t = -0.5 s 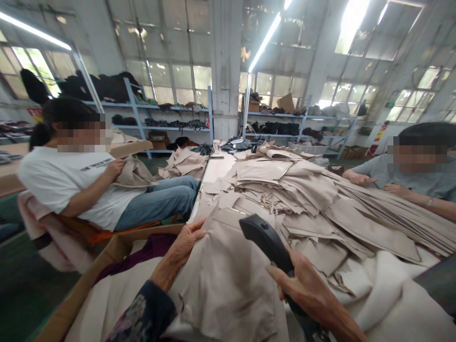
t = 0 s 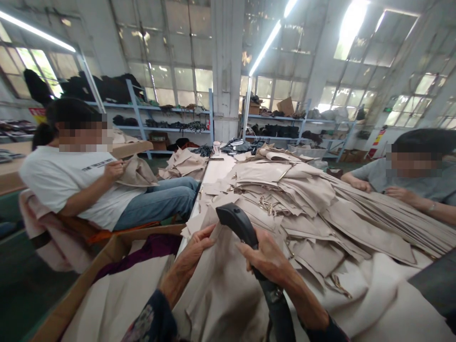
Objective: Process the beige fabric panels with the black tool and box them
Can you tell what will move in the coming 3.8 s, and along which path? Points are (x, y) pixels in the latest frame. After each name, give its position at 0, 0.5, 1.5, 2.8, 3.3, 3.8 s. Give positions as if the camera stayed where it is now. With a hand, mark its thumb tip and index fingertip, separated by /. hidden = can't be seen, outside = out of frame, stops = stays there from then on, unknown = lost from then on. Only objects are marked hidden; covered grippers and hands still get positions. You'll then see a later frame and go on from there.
black handheld trimmer with hose: (242, 228) (258, 227) (316, 246) (282, 274) (268, 257) hidden
beige fabric panel: (221, 280) (225, 279) (197, 226) (139, 286) (139, 286) hidden
beige fabric panel: hidden hidden (239, 244) (209, 252) stops
left hand: (218, 241)/(224, 222) (218, 244)/(224, 227) (231, 202)/(244, 197) (239, 272)/(248, 259) (234, 258)/(233, 241) (230, 259)/(229, 242)
right hand: (239, 247)/(243, 246) (251, 239)/(257, 241) (309, 264)/(317, 276) (286, 293)/(291, 293) (266, 274)/(271, 274) unknown

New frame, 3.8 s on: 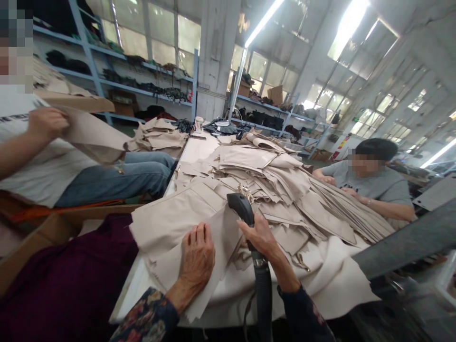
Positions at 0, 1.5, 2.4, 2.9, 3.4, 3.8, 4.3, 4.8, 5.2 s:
black handheld trimmer with hose: hidden (256, 224) (266, 233) (239, 215) (239, 219) (260, 214) (196, 275) (226, 250) (257, 251)
beige fabric panel: (184, 236) (187, 235) (195, 226) (181, 227) (181, 230) (193, 239) (192, 237) (187, 240) (192, 242)
left hand: (208, 242)/(208, 224) (217, 226)/(220, 218) (229, 206)/(223, 214) (210, 213)/(210, 218) (209, 214)/(210, 218) (144, 240)/(148, 243) (147, 267)/(152, 257) (153, 270)/(161, 269) (202, 236)/(205, 224)

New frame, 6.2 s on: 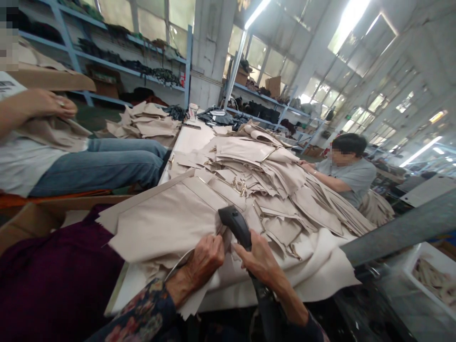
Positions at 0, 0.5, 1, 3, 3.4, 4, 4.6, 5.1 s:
black handheld trimmer with hose: (238, 228) (237, 237) hidden (255, 228) (268, 244) (252, 277) (220, 269) (196, 245)
beige fabric panel: (167, 223) (172, 224) (174, 224) hidden (106, 210) (154, 268) (150, 266) (155, 263)
right hand: (235, 242)/(240, 242) (237, 252)/(241, 251) unknown

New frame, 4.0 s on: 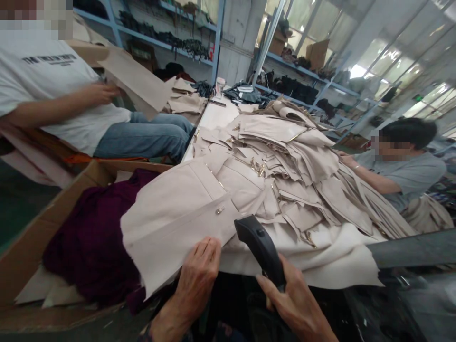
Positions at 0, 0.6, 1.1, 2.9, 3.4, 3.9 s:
black handheld trimmer with hose: (262, 249) (233, 235) (214, 209) (248, 226) (267, 205) (268, 212)
beige fabric panel: (178, 223) (182, 218) (193, 214) (122, 221) stops
beige fabric panel: (241, 188) (241, 188) (241, 188) hidden (231, 206) hidden
left hand: (210, 257)/(220, 243) (215, 261)/(223, 247) (215, 261)/(223, 249) (255, 252)/(246, 250) (272, 218)/(264, 222) (273, 224)/(266, 227)
right hand: (259, 273)/(263, 275) (233, 260)/(239, 256) (209, 229)/(219, 231) unknown

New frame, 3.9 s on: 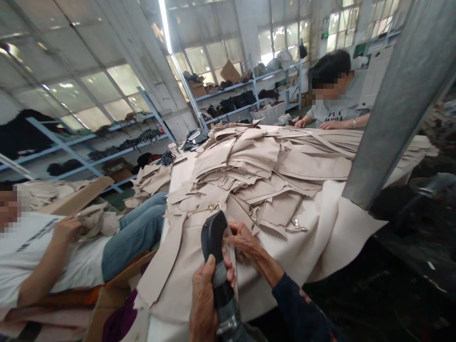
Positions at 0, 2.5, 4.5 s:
black handheld trimmer with hose: (214, 242) (139, 316) hidden
beige fabric panel: hidden (145, 309) (141, 290)
left hand: (218, 253)/(225, 255) outside unknown

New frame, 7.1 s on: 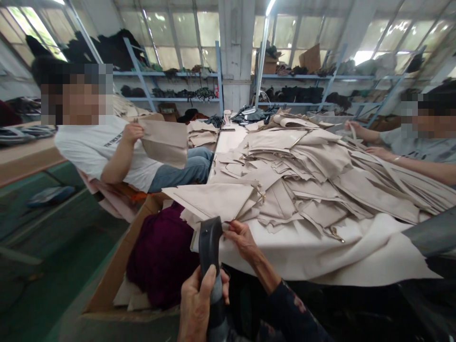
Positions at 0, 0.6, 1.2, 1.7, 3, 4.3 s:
black handheld trimmer with hose: (209, 248) (206, 239) (206, 243) (205, 239) (244, 223) (232, 223)
beige fabric panel: (212, 203) (211, 202) (210, 203) (204, 207) (202, 221) (194, 235)
left hand: (218, 261)/(224, 272) (213, 252)/(220, 262) (214, 252)/(221, 262) (214, 251)/(220, 263) (249, 230)/(252, 245) (239, 235)/(244, 249)
right hand: (223, 233)/(220, 226) (235, 213)/(223, 215) (231, 218)/(220, 225) (243, 214)/(244, 218) (251, 215)/(249, 221) (247, 214)/(242, 217)

